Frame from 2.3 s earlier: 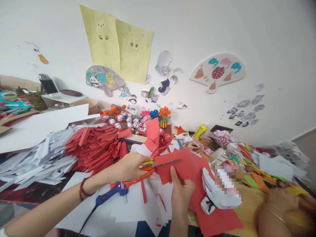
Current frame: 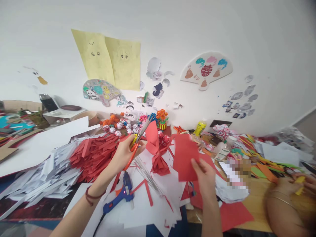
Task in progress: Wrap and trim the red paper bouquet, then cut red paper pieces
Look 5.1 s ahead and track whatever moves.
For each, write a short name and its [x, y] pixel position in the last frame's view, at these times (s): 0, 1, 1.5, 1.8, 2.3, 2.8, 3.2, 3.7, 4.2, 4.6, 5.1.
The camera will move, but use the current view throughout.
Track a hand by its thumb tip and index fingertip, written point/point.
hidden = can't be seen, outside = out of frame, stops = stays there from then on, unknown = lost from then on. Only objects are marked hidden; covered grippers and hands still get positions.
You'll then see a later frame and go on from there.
red and yellow handled scissors: [136, 142] [149, 169] [144, 174] [153, 191] [157, 184] [153, 178] stops
red paper sheet: [187, 157] [181, 169] [188, 164] [190, 160] [182, 162] [184, 161] stops
left hand: [145, 147]/[141, 146] [158, 166]/[151, 169] [151, 174]/[148, 167] [158, 196]/[155, 191] [165, 184]/[162, 185] [161, 180]/[155, 181] [160, 179]/[152, 181] [159, 177]/[152, 179] [158, 178]/[151, 181] [158, 179]/[152, 183] [160, 181]/[151, 186]
right hand: [194, 162]/[195, 164] [196, 179]/[201, 174] [195, 175]/[202, 171] [196, 172]/[206, 169] [190, 172]/[196, 169] [191, 172]/[199, 168] [191, 171]/[197, 168] [191, 171]/[197, 168] [190, 171]/[195, 169] [191, 172]/[198, 170] [192, 173]/[199, 169]

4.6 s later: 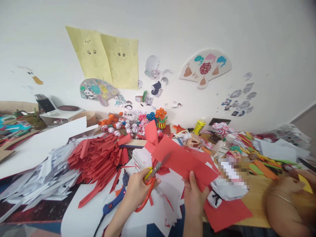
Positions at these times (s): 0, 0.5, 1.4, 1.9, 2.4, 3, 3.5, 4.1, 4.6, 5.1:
red and yellow handled scissors: [151, 176] [151, 177] [151, 176] [151, 176] [155, 173] [149, 166] [156, 182] [158, 185] stops
red paper sheet: [184, 161] [185, 162] [187, 167] [186, 167] [188, 165] [194, 165] [192, 162] [187, 162] [185, 162] [187, 164]
small red paper piece: hidden hidden [157, 154] [157, 155] [161, 154] [162, 158] stops
left hand: [158, 179]/[151, 183] [159, 181]/[150, 186] [157, 176]/[153, 179] [157, 177]/[153, 179] [163, 174]/[154, 180] [157, 172]/[156, 165] [160, 190]/[158, 186] [164, 190]/[162, 188] [165, 187]/[161, 187] [164, 190]/[162, 187]
right hand: [191, 172]/[197, 169] [191, 172]/[198, 168] [186, 172]/[188, 174] [186, 171]/[189, 173] [189, 172]/[194, 169] [195, 169]/[201, 169] [193, 168]/[198, 167] [188, 167]/[189, 169] [187, 167]/[188, 170] [189, 170]/[192, 171]

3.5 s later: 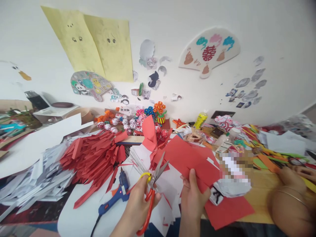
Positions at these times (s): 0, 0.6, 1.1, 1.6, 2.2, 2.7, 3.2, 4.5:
red and yellow handled scissors: [152, 184] [154, 188] [153, 186] [156, 186] [161, 190] [163, 188] stops
red paper sheet: [192, 161] [185, 163] [184, 162] [186, 164] [185, 168] [189, 168] [190, 169] [192, 169]
left hand: [156, 193]/[154, 188] [160, 193]/[158, 190] [161, 190]/[157, 189] [161, 192]/[159, 188] [170, 189]/[163, 203] [169, 191]/[164, 197] [169, 191]/[166, 195] [168, 191]/[162, 199]
right hand: [192, 169]/[198, 167] [186, 169]/[188, 171] [185, 169]/[186, 170] [188, 171]/[191, 171] [186, 173]/[189, 175] [190, 173]/[194, 174] [191, 173]/[196, 173] [192, 174]/[197, 173]

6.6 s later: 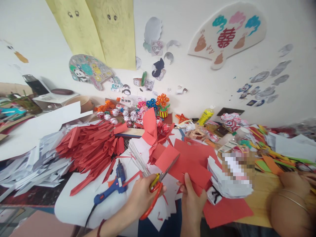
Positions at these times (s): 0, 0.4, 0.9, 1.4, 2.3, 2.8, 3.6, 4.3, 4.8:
red and yellow handled scissors: [157, 183] [157, 183] [157, 182] [157, 182] [161, 202] [146, 208] [158, 175] [129, 186] [129, 186]
red paper sheet: [191, 172] [190, 173] [189, 172] [189, 172] [191, 160] [191, 155] stops
small red paper piece: [167, 159] [166, 159] [166, 158] [166, 159] [168, 176] [167, 178] [175, 161] [147, 162] [140, 159]
left hand: [164, 186]/[154, 191] [162, 186]/[155, 190] [164, 184]/[157, 191] [164, 185]/[156, 193] [156, 210]/[157, 208] [139, 218]/[144, 205] [153, 179]/[158, 174] [144, 169]/[143, 158] [136, 167]/[134, 157]
right hand: [185, 174]/[189, 173] [184, 174]/[188, 174] [184, 173]/[187, 175] [184, 172]/[187, 174] [197, 170]/[208, 169] [172, 178]/[173, 170] [184, 160]/[185, 165] [154, 161]/[154, 163] [143, 160]/[145, 159]

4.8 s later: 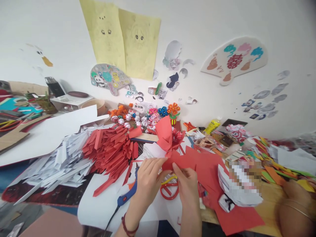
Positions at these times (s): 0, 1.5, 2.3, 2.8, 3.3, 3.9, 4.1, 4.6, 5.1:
left hand: [168, 169]/[167, 160] [165, 169]/[167, 163] [162, 167]/[163, 165] [161, 167]/[161, 164] [164, 169]/[166, 166] [164, 169]/[167, 166] [165, 168]/[166, 166] [166, 168]/[167, 167] [165, 171]/[166, 168]
right hand: [174, 164]/[172, 162] [171, 166]/[168, 166] [167, 169]/[166, 170] [169, 167]/[169, 167] [169, 168]/[168, 168] [175, 165]/[174, 167] [173, 167]/[173, 166] [172, 172]/[170, 169] [171, 168]/[173, 169]

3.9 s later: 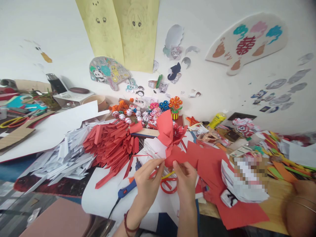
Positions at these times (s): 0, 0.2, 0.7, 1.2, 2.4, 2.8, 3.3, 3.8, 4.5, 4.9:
left hand: [162, 165]/[165, 162] [163, 163]/[164, 161] [164, 164]/[165, 163] [163, 166]/[164, 163] [167, 171]/[171, 166] [168, 168]/[169, 170] [167, 166]/[168, 173] [167, 165]/[168, 172] [167, 168]/[167, 177] [169, 168]/[166, 175]
right hand: [174, 161]/[173, 162] [171, 162]/[171, 162] [170, 167]/[169, 164] [170, 164]/[172, 164] [170, 167]/[170, 166] [170, 166]/[169, 168] [172, 168]/[170, 167] [171, 166]/[169, 166] [169, 170]/[167, 167] [168, 170]/[165, 171]

